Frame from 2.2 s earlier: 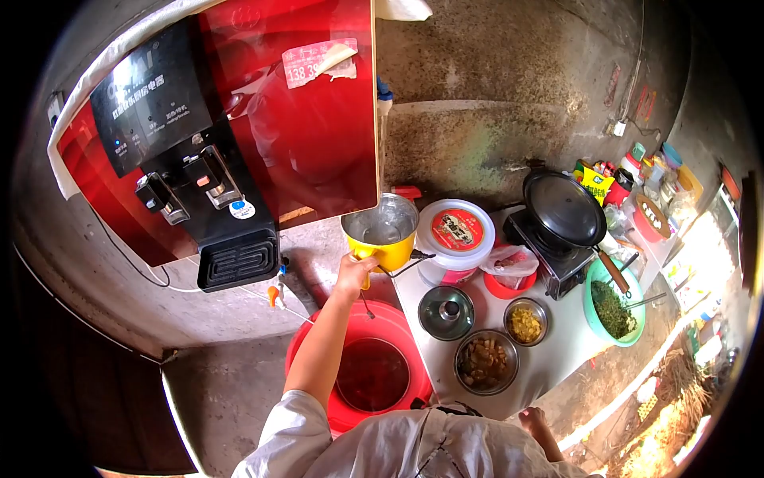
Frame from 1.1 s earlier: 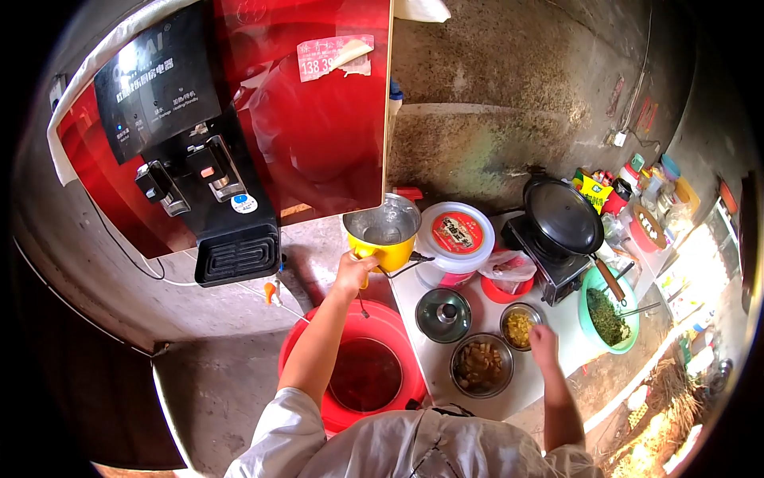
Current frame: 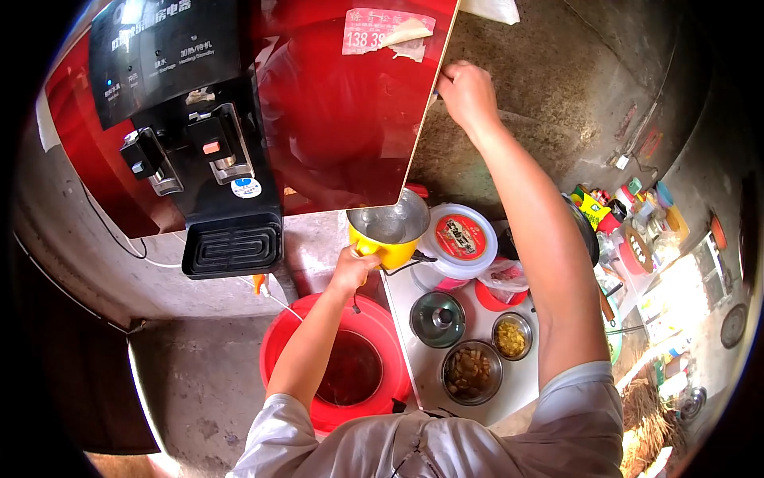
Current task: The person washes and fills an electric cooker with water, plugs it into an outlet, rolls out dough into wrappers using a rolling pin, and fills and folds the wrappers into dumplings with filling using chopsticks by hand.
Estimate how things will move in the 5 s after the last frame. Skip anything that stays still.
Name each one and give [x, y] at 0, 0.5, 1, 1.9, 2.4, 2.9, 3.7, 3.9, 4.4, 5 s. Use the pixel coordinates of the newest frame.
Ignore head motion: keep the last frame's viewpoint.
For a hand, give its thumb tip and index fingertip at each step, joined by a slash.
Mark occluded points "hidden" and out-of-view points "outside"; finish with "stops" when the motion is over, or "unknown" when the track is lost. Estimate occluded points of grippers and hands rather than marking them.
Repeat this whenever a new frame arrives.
yellow electric cooker: [388, 228] [387, 227] [385, 228] [467, 420] [631, 444] [668, 405] [694, 327] [693, 311] [692, 273] [679, 233]
black power plug with cord: hidden hidden hidden [521, 450] outside [659, 434] [693, 347] [693, 330] [680, 299] [676, 247]
left hand: [379, 257]/[377, 246] [377, 256]/[379, 247] [376, 258]/[376, 248] outside/[434, 463] [611, 471]/[618, 460] [657, 415]/[656, 411] [689, 335]/[687, 334] [688, 320]/[686, 319] [689, 282]/[689, 280] [679, 243]/[678, 241]
right hand: [436, 76]/[439, 77] [438, 75]/[440, 75] [457, 70]/[447, 89] [560, 421]/[544, 427] outside [629, 454]/[624, 455] [665, 358]/[664, 352] [664, 335]/[662, 329] [675, 297]/[674, 297] [677, 249]/[676, 247]

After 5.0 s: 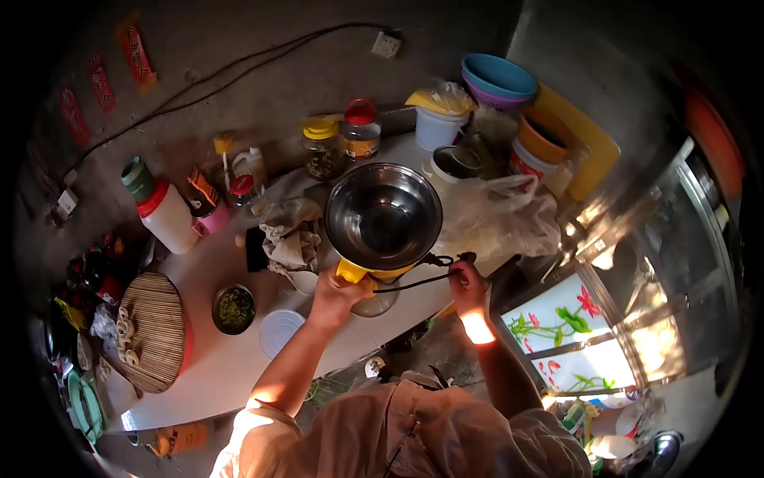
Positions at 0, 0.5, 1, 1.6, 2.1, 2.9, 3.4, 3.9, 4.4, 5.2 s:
yellow electric cooker: [383, 220] [377, 183] [372, 192] [372, 193] [368, 193] [355, 162] [369, 184] [373, 186] [376, 180] [376, 180]
black power plug with cord: [466, 258] [427, 175] [413, 173] [418, 173] [421, 128] [417, 117] [418, 56] [390, 50] stops
left hand: [370, 283]/[369, 272] [382, 210]/[380, 208] [379, 212]/[378, 211] [381, 215]/[369, 215] [374, 214]/[367, 209] [358, 180]/[350, 172] [377, 205]/[367, 199] [386, 204]/[375, 200] [404, 201]/[385, 193] [396, 211]/[377, 204]
right hand: [456, 274]/[453, 267] [421, 190]/[420, 186] [407, 187]/[407, 184] [411, 177]/[415, 177] [420, 132]/[422, 129] [412, 121]/[415, 121] [414, 61]/[412, 66] [388, 56]/[387, 62] [383, 55]/[383, 63] [384, 53]/[392, 58]

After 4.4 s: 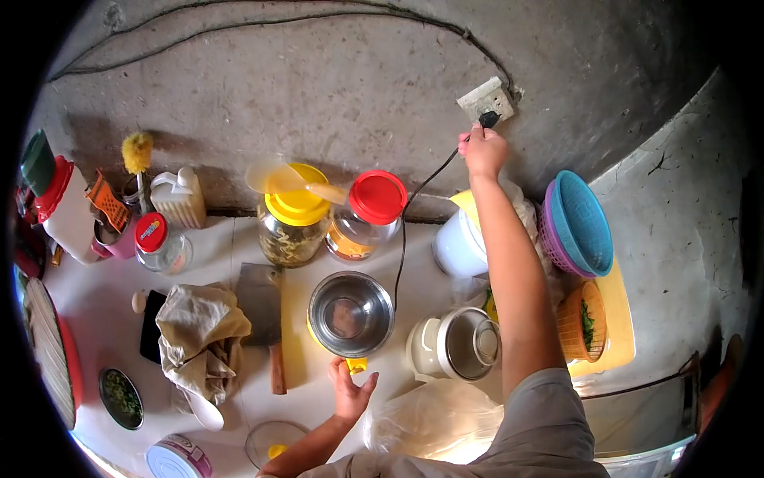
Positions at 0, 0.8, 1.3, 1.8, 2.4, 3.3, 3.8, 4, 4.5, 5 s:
glass lid with yellow knob: [278, 449] [278, 449] [278, 449] [278, 449] [278, 449] [283, 451] [323, 394] [358, 327] [354, 314] [355, 316]
left hand: [375, 378]/[353, 358] [356, 390]/[333, 369] [349, 382]/[327, 362] [343, 379]/[325, 361] [314, 341]/[307, 317] [291, 458]/[278, 449] [318, 399]/[303, 385] [359, 329]/[352, 311] [359, 309]/[355, 293] [394, 346]/[392, 316]
right hand: [476, 123]/[465, 135] [479, 120]/[485, 133] [483, 110]/[483, 120] [478, 120]/[472, 129] [342, 374]/[355, 357] [351, 440]/[359, 408] outside/[411, 466] outside/[426, 468] outside/[440, 467] outside/[454, 475]

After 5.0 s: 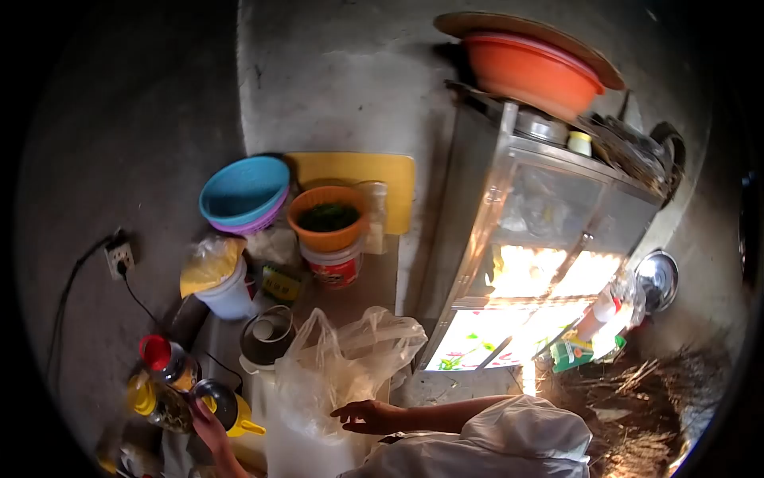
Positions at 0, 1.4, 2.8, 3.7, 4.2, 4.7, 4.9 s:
large flour-dusted round reed tray: [529, 41] [551, 43] [306, 200] outside hidden hidden outside
left hand: [200, 401]/[192, 391] [566, 431]/[553, 409] [615, 436]/[596, 411] unknown
right hand: [347, 426]/[331, 413] [631, 65]/[602, 66] [581, 240]/[551, 217] outside unknown

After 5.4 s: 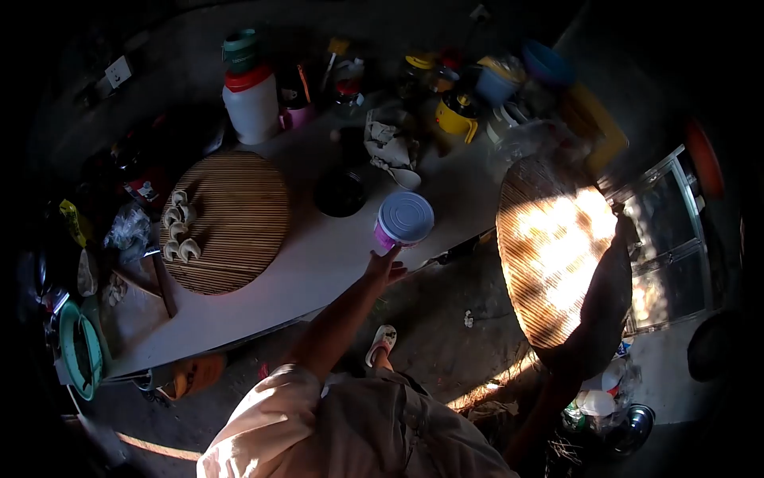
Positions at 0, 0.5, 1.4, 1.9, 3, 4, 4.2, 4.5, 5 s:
large flour-dusted round reed tray: [563, 263] [544, 216] [446, 190] [396, 196] [407, 200] [403, 186] stops
pink tub with white lid: [402, 222] [405, 204] hidden hidden hidden hidden hidden hidden hidden
small steel bowl of chopped greens: [340, 192] [340, 192] [325, 195] [303, 200] [303, 200] [303, 200] [303, 200] [303, 200] hidden
left hand: [399, 245]/[373, 252] [414, 217]/[410, 215] [323, 215]/[319, 213] [312, 273]/[322, 275] [311, 291]/[319, 295] [205, 317]/[218, 322] [183, 312]/[194, 323] [179, 313]/[186, 325] [183, 367]/[187, 365]
right hand: [563, 371]/[576, 362] [583, 319]/[578, 307] [518, 263]/[504, 253] [460, 253]/[452, 250] [469, 262]/[463, 255] [378, 307]/[381, 320] [292, 296]/[294, 305] [221, 273]/[223, 277] [172, 303]/[170, 301]

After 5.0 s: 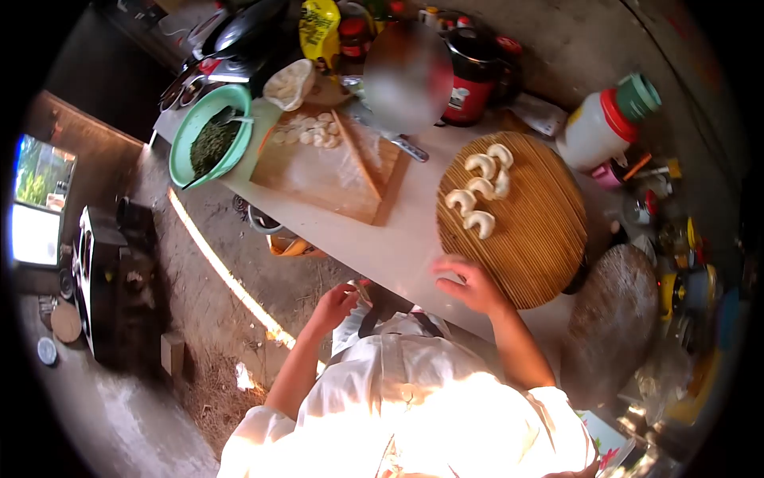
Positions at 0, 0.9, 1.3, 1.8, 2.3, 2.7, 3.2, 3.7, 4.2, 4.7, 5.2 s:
tapered wooden rolling pin: [357, 155] [349, 138] [361, 143] [387, 162] [376, 167] [382, 175] [379, 178] [385, 195] [372, 187] [327, 184] [326, 170]
small round dough piece: hidden [331, 141] [331, 141] [332, 146] [330, 156] [329, 165] hidden hidden hidden [327, 176] [326, 178]
left hand: [355, 294]/[357, 291] [267, 178]/[265, 180] [300, 136]/[303, 128] [341, 159]/[345, 149] [349, 183]/[352, 156] [335, 177]/[336, 164] [327, 173]/[325, 166] [356, 157]/[360, 139] [334, 196]/[342, 170] [301, 163]/[298, 142] [298, 159]/[289, 144]
right hand: [441, 275]/[437, 267] [345, 162]/[352, 153] [359, 166]/[368, 155] [378, 189]/[389, 182] [373, 194]/[384, 186] [377, 202]/[388, 194] [367, 210]/[379, 203] [364, 225]/[377, 221] [360, 216]/[372, 209] [340, 188]/[341, 173] [352, 156]/[361, 134]

